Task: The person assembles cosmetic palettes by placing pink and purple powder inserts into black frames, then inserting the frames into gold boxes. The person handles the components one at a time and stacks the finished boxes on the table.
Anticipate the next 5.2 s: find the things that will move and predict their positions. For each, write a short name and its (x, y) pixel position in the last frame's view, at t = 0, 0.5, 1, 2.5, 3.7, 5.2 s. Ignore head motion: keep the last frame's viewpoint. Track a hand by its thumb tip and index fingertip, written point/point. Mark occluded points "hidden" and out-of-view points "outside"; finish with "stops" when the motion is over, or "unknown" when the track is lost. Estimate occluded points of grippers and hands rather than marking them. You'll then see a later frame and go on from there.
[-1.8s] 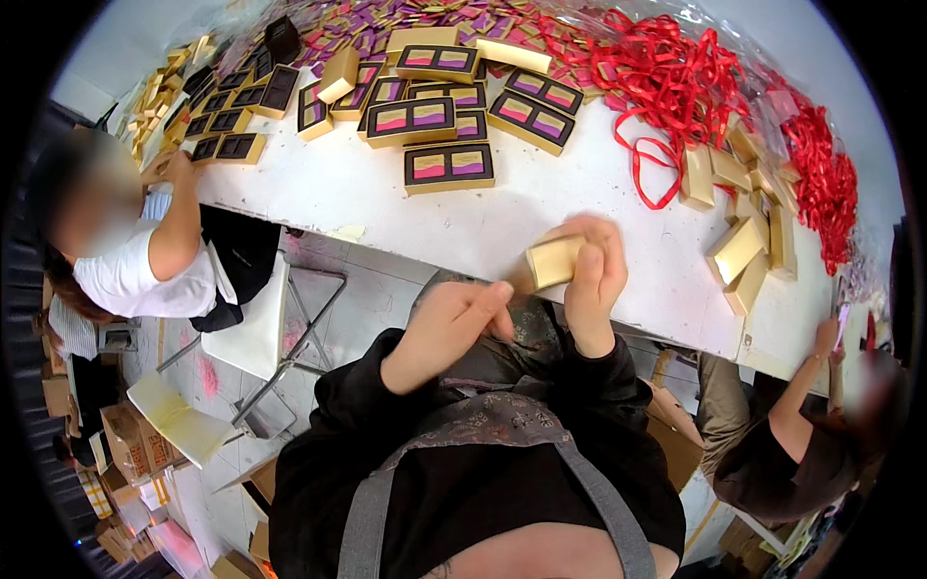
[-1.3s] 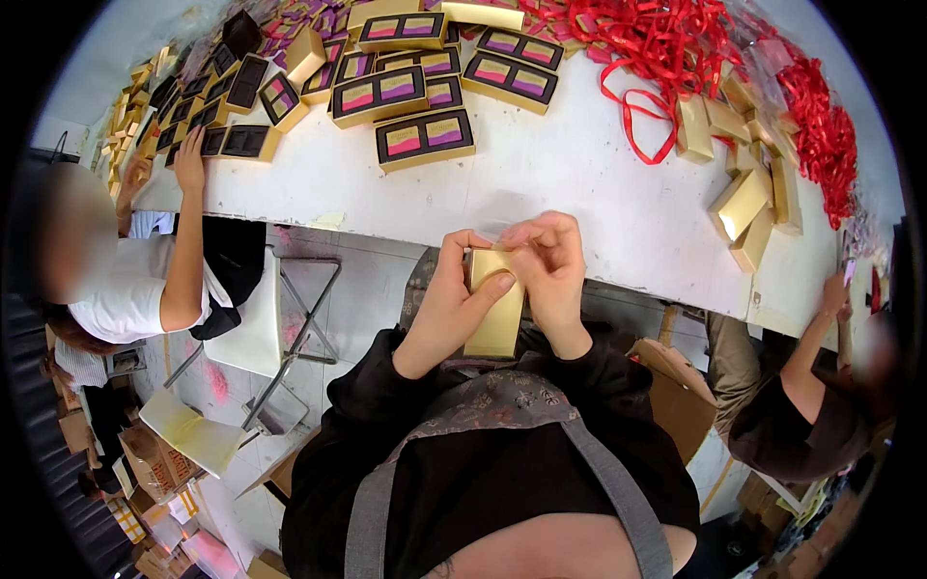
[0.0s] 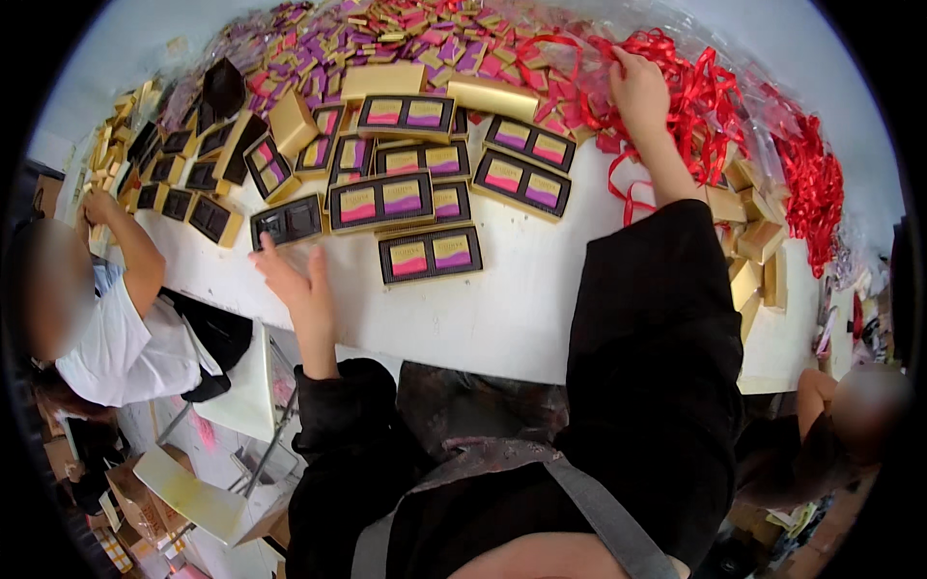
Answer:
gold box with pink and purple inserts: (380, 201) (380, 201) (394, 188) (493, 404) hidden (672, 213)
gold box with pink and purple inserts: (520, 185) (520, 185) (520, 185) (520, 185) (520, 185) (505, 227)
clear plastic sleeve: (591, 61) (611, 133) (292, 275) (496, 408) hidden hidden
clear plastic sleeve: hidden hidden hidden hidden (610, 33) (372, 147)
left hand: (312, 249)/(265, 239) (386, 318)/(344, 282) (233, 299)/(278, 232) (501, 387)/(488, 346) (509, 293)/(496, 240) (318, 169)/(376, 114)
right hand: (608, 65)/(614, 48) (599, 153)/(634, 163) (415, 222)/(411, 172) (507, 366)/(505, 348) (617, 69)/(619, 43) (519, 280)/(546, 222)

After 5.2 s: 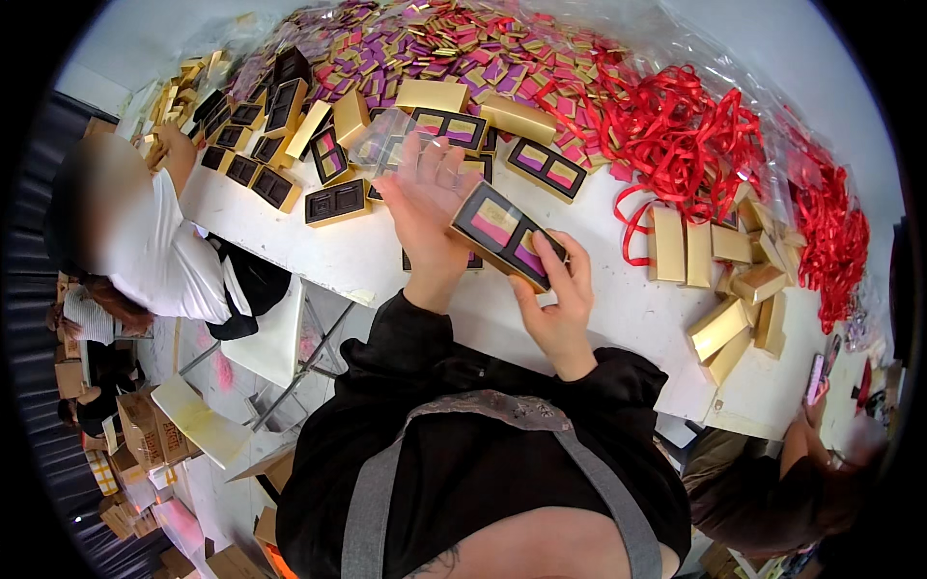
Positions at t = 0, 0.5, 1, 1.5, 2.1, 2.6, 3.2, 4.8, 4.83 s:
gold box with pink and purple inserts: (507, 236) (489, 229) (472, 231) (520, 251) (501, 320) (501, 320) (598, 134) stops
gold box with pink and purple inserts: (546, 168) (546, 168) (546, 168) (546, 168) (546, 168) (546, 168) (546, 168) (542, 258) (538, 260)
clear plastic sleeve: (410, 162) (392, 159) (428, 180) (518, 251) (499, 320) (507, 318) hidden hidden hidden
clear plastic sleeve: hidden hidden hidden hidden hidden hidden (772, 192) (542, 242) (540, 245)
left hand: (367, 176)/(417, 133) (347, 179)/(400, 130) (380, 175)/(448, 149) (526, 283)/(508, 227) (516, 292)/(504, 258) (514, 302)/(503, 254) (525, 284)/(520, 235) (542, 282)/(512, 217) (536, 284)/(512, 223)
right hand: (513, 280)/(537, 237) (490, 275)/(509, 233) (481, 306)/(534, 199) (531, 222)/(544, 198) (531, 257)/(529, 254) (538, 283)/(524, 260) (766, 203)/(790, 210) (555, 239)/(567, 221) (551, 244)/(561, 229)

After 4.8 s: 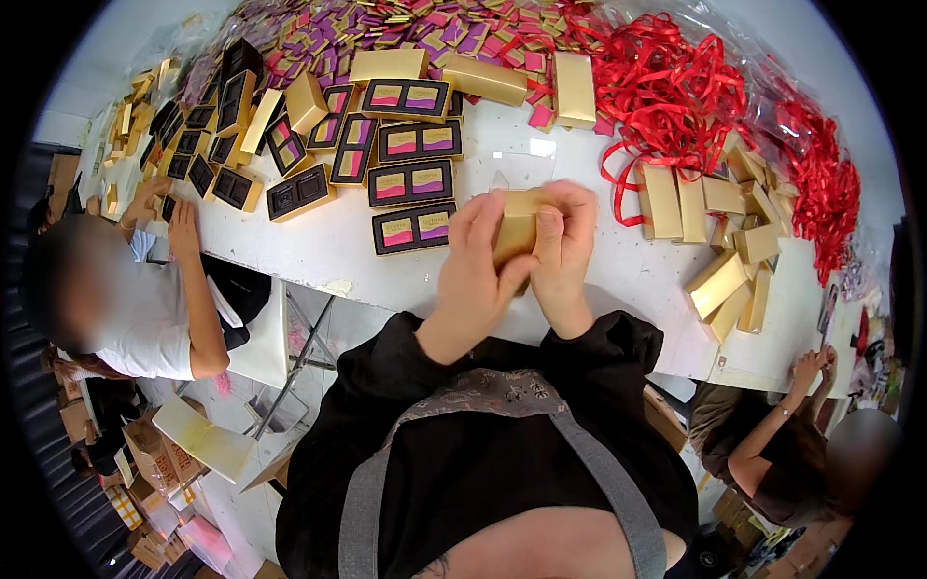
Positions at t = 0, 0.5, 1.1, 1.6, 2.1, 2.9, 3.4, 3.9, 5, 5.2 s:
gold box with pink and purple inserts: (520, 232) (497, 291) (672, 259) stops
gold box with pink and purple inserts: (484, 80) (484, 80) (484, 80) (484, 80) (509, 74) (488, 228) (463, 218) (425, 225) (486, 295) (485, 295)
clear plastic sleeve: (520, 213) (497, 291) hidden hidden hidden hidden hidden hidden hidden hidden
clear plastic sleeve: hidden hidden hidden (590, 11) (361, 182) (383, 147) (364, 142) (376, 161) (485, 296) (483, 294)
left hand: (520, 256)/(486, 193) (508, 278)/(492, 235) (511, 247)/(496, 195) (431, 185)/(466, 172) (286, 190)/(347, 143) (324, 156)/(387, 104) (306, 158)/(353, 99) (330, 156)/(408, 119) (492, 279)/(483, 242) (494, 278)/(486, 238)
right hand: (532, 211)/(541, 193) (515, 237)/(509, 228) (615, 149)/(608, 122) (594, 36)/(589, 13) (510, 100)/(514, 83) (499, 244)/(475, 225) (475, 231)/(454, 216) (463, 285)/(468, 192) (503, 239)/(490, 224) (507, 258)/(495, 230)

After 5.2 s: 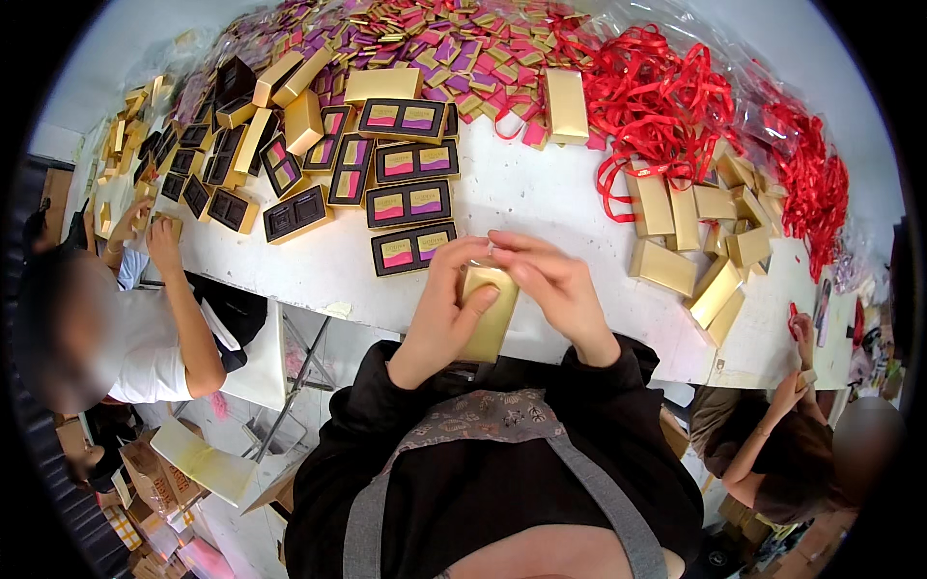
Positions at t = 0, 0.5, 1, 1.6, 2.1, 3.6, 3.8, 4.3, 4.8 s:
gold box with pink and purple inserts: (485, 313) (585, 166) stops
gold box with pink and purple inserts: (401, 120) (401, 120) (401, 120) (432, 245) (487, 255) (623, 216) stops
gold box with pink and purple inserts: (414, 249) (414, 249) (414, 249) (414, 249) (414, 249) (414, 249) (414, 249) (430, 267) (426, 288)
clear plastic sleeve: hidden (558, 7) (355, 186) (345, 205) (487, 256) hidden hidden hidden hidden
clear plastic sleeve: hidden hidden hidden hidden hidden (764, 114) (685, 105) (288, 254) (340, 241)
left hand: (495, 296)/(487, 257) (499, 260)/(481, 205) (308, 195)/(341, 161) (288, 224)/(326, 173) (427, 238)/(438, 204) (584, 313)/(613, 281) (547, 310)/(493, 213) (221, 277)/(257, 221) (284, 249)/(309, 203)
right hand: (508, 276)/(495, 249) (554, 41)/(553, 30) (436, 230)/(423, 197) (463, 285)/(459, 236) (484, 264)/(507, 204) (758, 127)/(760, 94) (678, 137)/(696, 91) (446, 308)/(433, 269) (431, 329)/(446, 279)

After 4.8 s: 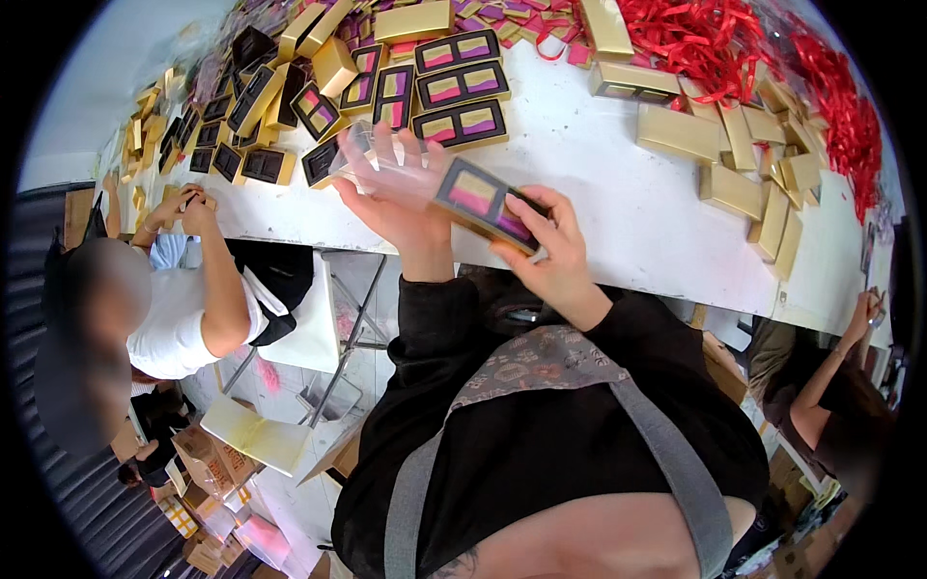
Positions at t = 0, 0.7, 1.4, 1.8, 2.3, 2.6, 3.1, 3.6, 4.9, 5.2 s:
gold box with pink and purple inserts: (491, 206) (564, 217) (563, 263) (563, 260) (630, 138) stops
gold box with pink and purple inserts: (459, 126) (459, 126) (459, 126) (459, 126) (459, 126) (459, 126) (470, 154) (505, 182) (558, 232) (552, 236)
clear plastic sleeve: (391, 168) (566, 217) (563, 263) (561, 261) (628, 139) hidden hidden hidden hidden hidden
clear plastic sleeve: hidden hidden hidden hidden outside outside (350, 177) (396, 150) (558, 232) (552, 236)
left hand: (330, 182)/(354, 132) (564, 247)/(517, 178) (570, 255)/(559, 201) (571, 249)/(564, 197) (629, 214)/(651, 183) (538, 135)/(512, 88) (292, 180)/(316, 155) (324, 157)/(368, 113) (555, 199)/(539, 162) (566, 219)/(527, 169)
right hand: (497, 253)/(512, 195) (587, 163)/(603, 139) (573, 203)/(562, 196) (589, 221)/(569, 204) unknown

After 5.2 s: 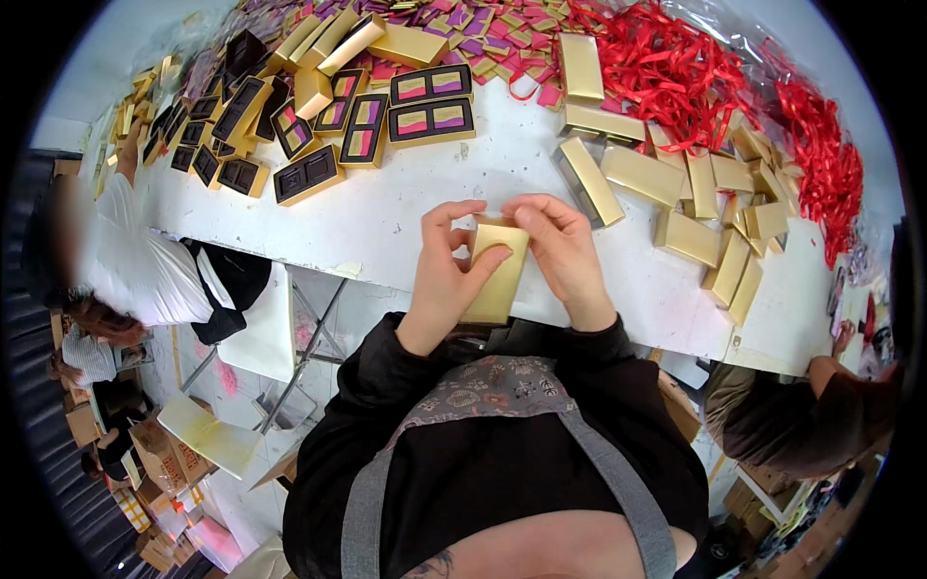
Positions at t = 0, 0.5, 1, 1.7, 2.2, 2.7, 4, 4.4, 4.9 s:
gold box with pink and purple inserts: (494, 274) (517, 282) (622, 230) (725, 175) stops
gold box with pink and purple inserts: (430, 120) (430, 120) (430, 120) (435, 155) (434, 202) (512, 220) (641, 130) stops
gold box with pink and purple inserts: (430, 84) (430, 84) (430, 84) (430, 84) (430, 84) (430, 84) (430, 84) (430, 84) (436, 183)
clear plastic sleeve: (494, 274) (521, 280) hidden hidden hidden hidden hidden hidden hidden
clear plastic sleeve: hidden hidden (713, 17) (316, 170) (363, 160) (508, 203) hidden hidden hidden
clear plastic sleeve: hidden hidden hidden hidden hidden hidden outside (477, 43) (308, 186)
left hand: (510, 258)/(476, 207) (524, 253)/(517, 219) (470, 196)/(451, 151) (253, 191)/(299, 146) (305, 169)/(357, 126) (485, 214)/(436, 169) (609, 242)/(627, 221) (441, 140)/(436, 113) (245, 202)/(283, 154)
right hand: (521, 208)/(511, 203) (552, 262)/(537, 227) (729, 41)/(726, 22) (458, 189)/(446, 147) (456, 258)/(461, 208) (521, 194)/(534, 168) (615, 0)/outside (582, 31)/(539, 37) (465, 182)/(444, 176)

